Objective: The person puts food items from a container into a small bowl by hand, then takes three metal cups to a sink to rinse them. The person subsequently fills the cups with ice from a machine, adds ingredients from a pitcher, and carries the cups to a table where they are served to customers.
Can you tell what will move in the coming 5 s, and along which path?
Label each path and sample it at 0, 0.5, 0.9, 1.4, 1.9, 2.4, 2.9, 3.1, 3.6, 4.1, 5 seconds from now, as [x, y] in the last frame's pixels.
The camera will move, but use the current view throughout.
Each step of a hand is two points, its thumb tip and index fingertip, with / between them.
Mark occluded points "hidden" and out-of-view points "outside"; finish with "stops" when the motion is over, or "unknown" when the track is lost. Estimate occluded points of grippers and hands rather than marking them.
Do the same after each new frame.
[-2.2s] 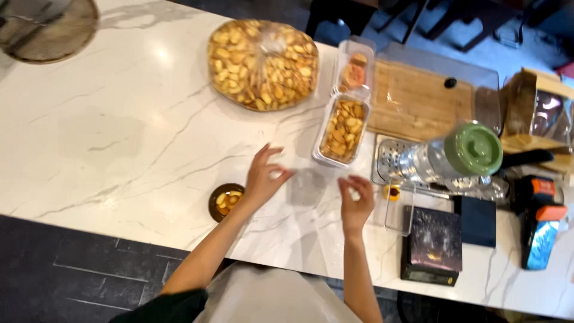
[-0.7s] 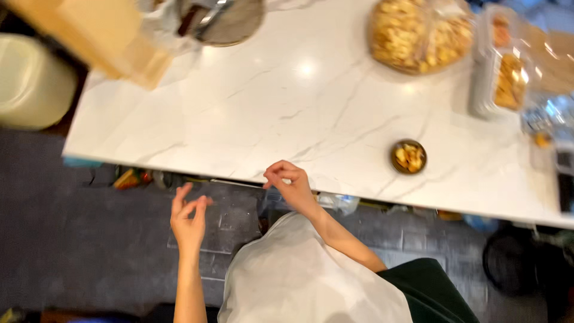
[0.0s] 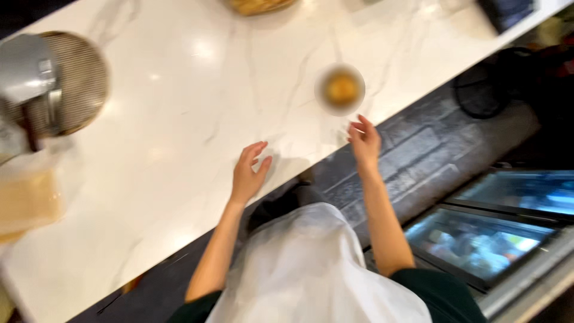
small dark bowl of snacks: [341, 89] [341, 94] [314, 87] [275, 80] [275, 68] stops
left hand: [269, 159]/[265, 144] [322, 104]/[314, 94] [296, 97]/[291, 88] [262, 94]/[254, 87] [248, 120]/[238, 114] [246, 178]/[235, 165] [338, 216]/[342, 201] [424, 304]/[429, 304] outside outside outside
right hand: [350, 128]/[356, 117] [355, 102]/[358, 94] [334, 89]/[331, 82] [307, 79]/[301, 74] [320, 99]/[318, 103] [313, 166]/[303, 162] [395, 265]/[394, 246] outside outside outside outside

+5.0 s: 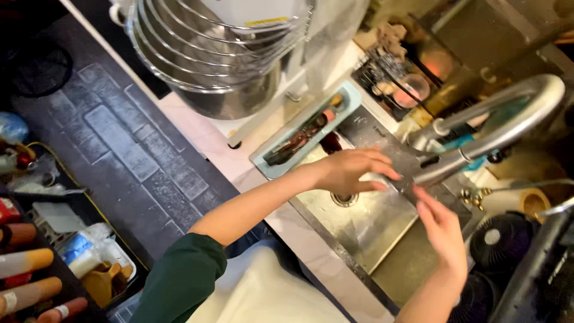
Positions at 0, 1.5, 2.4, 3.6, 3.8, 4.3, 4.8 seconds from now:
left hand: [377, 189]/[390, 179] outside [108, 190]/[100, 199] outside outside outside outside
right hand: [421, 208]/[417, 195] outside [93, 182]/[86, 182] outside outside outside outside

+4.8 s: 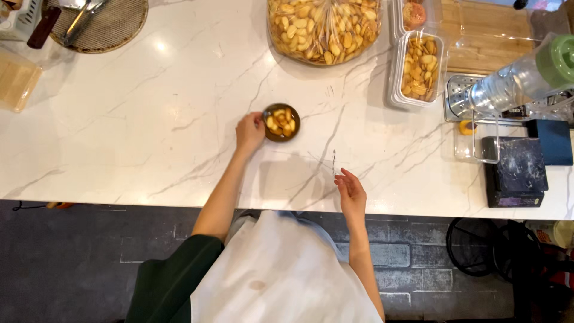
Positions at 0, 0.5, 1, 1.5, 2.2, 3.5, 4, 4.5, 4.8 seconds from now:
small dark bowl of snacks: [281, 123] [311, 157] stops
left hand: [261, 121]/[260, 115] [291, 154]/[291, 146] [266, 155]/[262, 158] [263, 160]/[262, 156] [268, 155]/[265, 155] [260, 156]/[260, 156] [263, 165]/[251, 145] [293, 172]/[290, 168] [312, 189]/[323, 177]
right hand: [341, 182]/[342, 170] [329, 181]/[329, 170] [327, 180]/[328, 170] [332, 177]/[334, 168] [333, 173]/[335, 169] [325, 171]/[334, 163] [339, 182]/[348, 174] [333, 202]/[337, 192] [351, 222]/[356, 212]

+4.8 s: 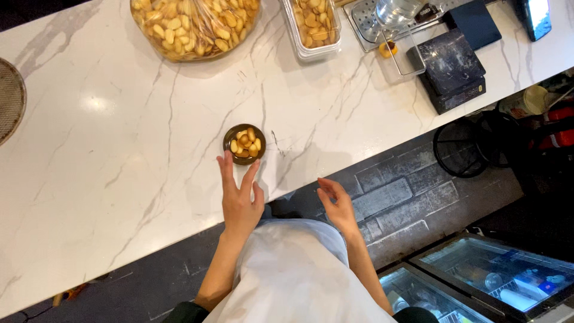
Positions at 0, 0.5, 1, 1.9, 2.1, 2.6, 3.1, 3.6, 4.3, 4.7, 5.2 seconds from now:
left hand: [257, 183]/[259, 167] [320, 214]/[333, 201] [294, 242]/[289, 240] [339, 224]/[349, 202] [358, 232]/[357, 231] [361, 206]/[348, 192] [384, 260]/[382, 259] [338, 243]/[335, 242] [273, 307]/[266, 306] [266, 298]/[263, 293] [351, 265]/[347, 259]
right hand: [320, 191]/[320, 180] [345, 212]/[344, 203] [346, 246]/[345, 247] [386, 238]/[390, 230] [403, 250]/[405, 250] [423, 259]/[424, 261] [394, 247]/[396, 247] [359, 250]/[362, 242] [308, 266]/[307, 254] [316, 285]/[312, 266] [407, 265]/[412, 253]

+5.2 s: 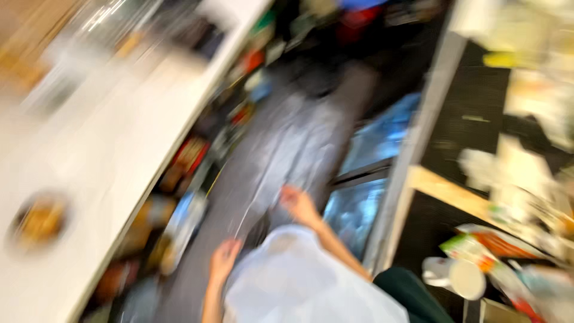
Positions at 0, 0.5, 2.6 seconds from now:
left hand: [241, 240]/[240, 237] [335, 240]/[331, 237] outside
right hand: [283, 202]/[281, 190] [367, 291]/[375, 291] unknown

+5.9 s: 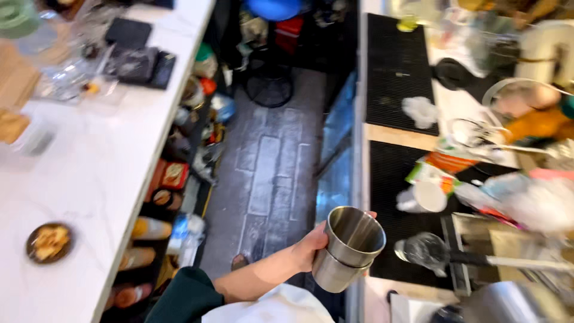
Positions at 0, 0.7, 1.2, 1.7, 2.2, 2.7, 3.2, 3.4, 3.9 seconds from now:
stainless steel cup: [354, 237] [194, 130] [148, 137] [137, 137] [117, 132] [117, 132] [117, 132] [117, 132] hidden
stainless steel cup: [346, 256] [133, 171] [124, 158] [107, 149] [104, 133] [137, 100] [138, 113] [138, 113] hidden
stainless steel cup: [337, 273] [145, 184] [137, 165] [112, 158] [101, 148] [91, 168] [108, 137] [163, 110] [312, 56]
left hand: [315, 231]/[369, 215] [126, 188]/[128, 167] [134, 157]/[108, 163] [126, 148]/[89, 155] [126, 141]/[80, 131] [125, 161]/[56, 167] [142, 142]/[75, 128] [181, 112]/[133, 87] [288, 49]/[288, 40]
right hand: outside/[528, 243] [209, 142]/[198, 132] [156, 152]/[145, 131] [145, 151]/[136, 130] [116, 146]/[89, 106] [141, 119]/[123, 74] [148, 129]/[138, 84] [182, 129]/[165, 101] [300, 65]/[318, 45]

